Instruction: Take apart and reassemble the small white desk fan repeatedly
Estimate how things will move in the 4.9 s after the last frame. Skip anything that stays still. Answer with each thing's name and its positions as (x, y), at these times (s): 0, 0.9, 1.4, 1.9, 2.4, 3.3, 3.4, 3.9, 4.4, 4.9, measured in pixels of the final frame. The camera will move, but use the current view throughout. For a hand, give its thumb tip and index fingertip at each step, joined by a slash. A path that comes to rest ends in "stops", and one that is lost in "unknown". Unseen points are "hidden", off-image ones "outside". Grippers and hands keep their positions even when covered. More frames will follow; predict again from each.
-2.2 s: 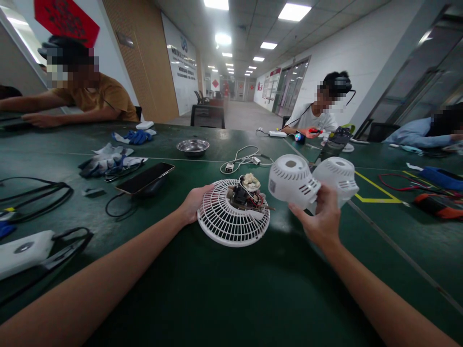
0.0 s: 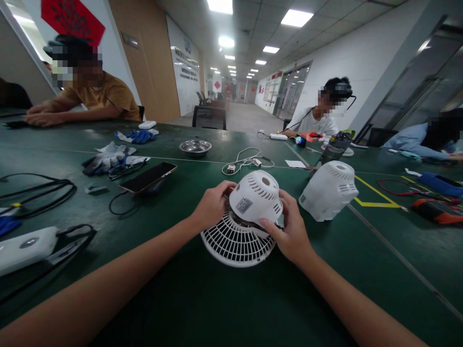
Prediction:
white fan grille with motor: (238, 232) (239, 234) (238, 234) (238, 235) (246, 239) (245, 238) (245, 238) (244, 239) (242, 227) (240, 222)
white vented motor cover with label: (257, 198) (253, 203) (254, 203) (254, 204) (255, 207) (253, 205) (253, 205) (250, 207) (251, 201) (258, 200)
left hand: (230, 198)/(240, 189) (242, 217)/(245, 194) (243, 221)/(243, 192) (243, 223)/(243, 193) (244, 240)/(243, 178) (249, 236)/(248, 188) (248, 237)/(248, 188) (242, 245)/(246, 188) (237, 215)/(237, 179) (221, 188)/(224, 188)
right hand: (261, 221)/(275, 191) (262, 219)/(268, 190) (258, 223)/(268, 190) (259, 226)/(268, 193) (267, 233)/(267, 197) (267, 233)/(257, 208) (267, 233)/(257, 208) (263, 236)/(254, 210) (274, 217)/(268, 194) (268, 223)/(275, 190)

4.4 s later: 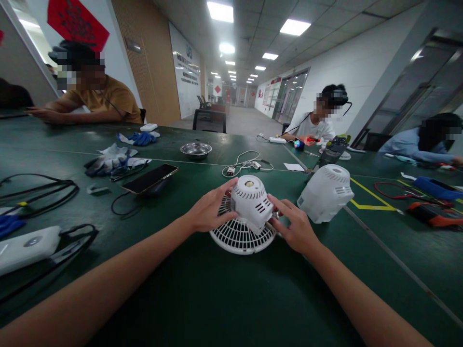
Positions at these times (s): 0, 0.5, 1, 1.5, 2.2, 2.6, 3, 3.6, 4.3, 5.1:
white fan grille with motor: (242, 227) (240, 223) (254, 205) (247, 212) (244, 208) stops
white vented motor cover with label: (251, 201) (258, 201) (277, 186) (269, 203) (293, 200) (296, 207) (296, 207) (296, 207) (296, 207) (301, 203)
stack of white motor covers: (326, 193) (326, 193) (326, 193) (326, 193) (326, 193) (326, 193) (322, 187) (317, 175) (302, 179) (317, 184)
left hand: (237, 215)/(237, 181) (221, 189)/(224, 190) (218, 188)/(224, 184) (229, 198)/(226, 199) stops
right hand: (273, 218)/(267, 195) (267, 224)/(274, 192) (279, 209)/(276, 197) (272, 210)/(267, 201) (287, 211)/(293, 191) (321, 195)/(344, 176) (308, 201)/(331, 193) (299, 194)/(325, 186) (287, 204)/(305, 193) (311, 196)/(334, 184)

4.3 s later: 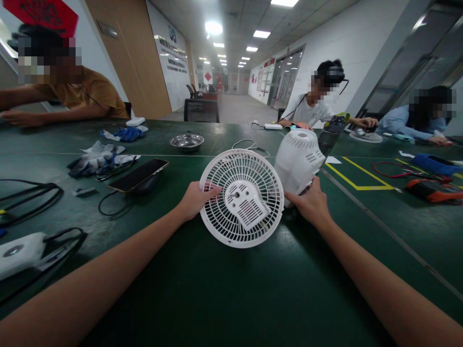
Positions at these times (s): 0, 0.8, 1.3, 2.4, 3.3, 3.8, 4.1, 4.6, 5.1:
white fan grille with motor: (242, 199) (241, 198) (241, 198) (241, 198) (243, 198) (246, 198) (250, 193) (234, 218) (236, 216)
white vented motor cover with label: (289, 198) (298, 189) (306, 191) hidden (306, 192) (306, 192) (306, 192) (306, 192) hidden
white vented motor cover: hidden hidden hidden (293, 167) (272, 185) stops
stack of white motor covers: (299, 164) (316, 168) (325, 170) (317, 177) stops
left hand: (221, 190)/(220, 190) (221, 190)/(220, 190) (221, 190)/(220, 190) (221, 189)/(219, 189) (221, 189)/(219, 190) (218, 183)/(220, 190) (206, 172)/(217, 189) (207, 175)/(217, 187) (217, 185)/(221, 189)
right hand: (284, 191)/(303, 178) (309, 181)/(333, 167) (325, 178)/(348, 164) (285, 190)/(302, 172) (279, 191)/(277, 197) (268, 199)/(253, 198) (271, 202)/(271, 198) (258, 224)/(273, 203) (280, 195)/(289, 179)

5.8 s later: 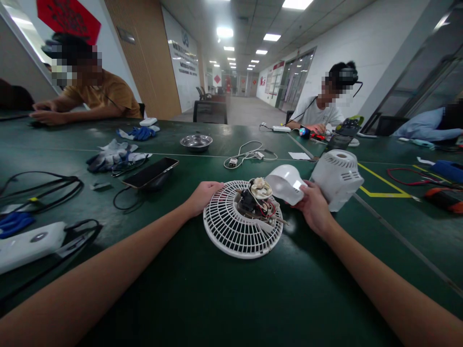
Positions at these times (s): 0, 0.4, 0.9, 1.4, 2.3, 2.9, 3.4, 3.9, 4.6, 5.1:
white fan grille with motor: (243, 217) (244, 218) (242, 221) (242, 221) (240, 230) (239, 233) (239, 233) (253, 232) (253, 233) (245, 218)
white vented motor cover: (277, 184) (274, 183) (258, 198) (259, 197) (258, 197) (258, 200) (256, 201) (259, 200) stops
left hand: (225, 185)/(228, 189) (226, 184)/(228, 190) (226, 184)/(228, 189) (225, 187)/(230, 176) (245, 217)/(250, 189) (247, 221)/(247, 192) (243, 227)/(250, 187) (246, 234)/(249, 171) (248, 234)/(254, 179) (225, 184)/(227, 180)

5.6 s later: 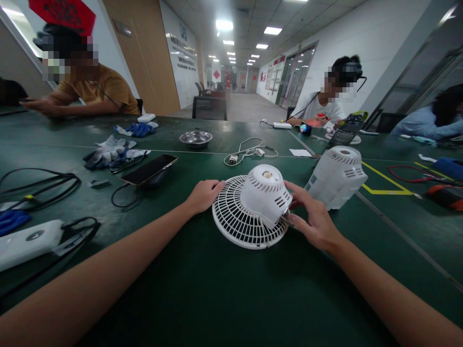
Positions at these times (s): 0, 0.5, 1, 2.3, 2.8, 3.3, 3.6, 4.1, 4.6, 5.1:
white fan grille with motor: (247, 215) (248, 215) (249, 214) (248, 214) (258, 197) (250, 201) (242, 191) stops
white vented motor cover: (265, 195) (266, 194) (267, 194) (270, 193) (282, 197) (300, 182) (301, 186) (301, 192) stops
stack of white motor covers: (336, 177) (336, 177) (336, 177) (336, 177) (336, 177) (336, 177) (336, 177) (336, 177) (332, 171) (368, 150)
left hand: (226, 181)/(221, 196) (227, 181)/(222, 195) (227, 181)/(222, 195) (221, 177)/(220, 192) (233, 186)/(234, 185) (230, 188)/(227, 190) (225, 184)/(222, 185) stops
right hand: (288, 213)/(284, 181) (274, 224)/(283, 182) (278, 217)/(283, 182) (269, 221)/(285, 180) (287, 196)/(265, 199) (295, 193)/(308, 175) (299, 196)/(312, 173) (336, 180)/(362, 161) (314, 189)/(338, 182) (329, 175)/(365, 166)

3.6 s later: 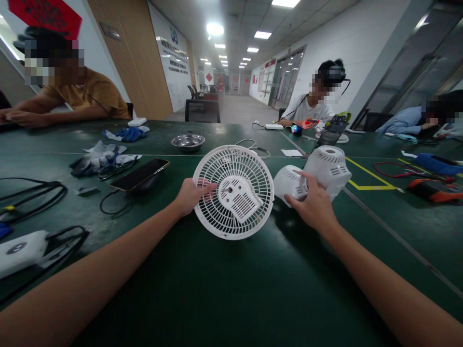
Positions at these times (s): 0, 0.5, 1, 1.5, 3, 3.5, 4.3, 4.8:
white vented motor cover: (290, 185) (290, 190) (290, 190) (290, 190) hidden (308, 189) hidden hidden
white vented motor cover: hidden hidden hidden hidden hidden hidden (311, 159) (281, 184)
stack of white motor covers: (328, 172) (328, 172) (318, 169) (346, 148) hidden (328, 166) (323, 176) (323, 176)
right hand: (288, 194)/(300, 172) (321, 177)/(343, 159) (303, 188)/(325, 179) (315, 173)/(347, 163) unknown

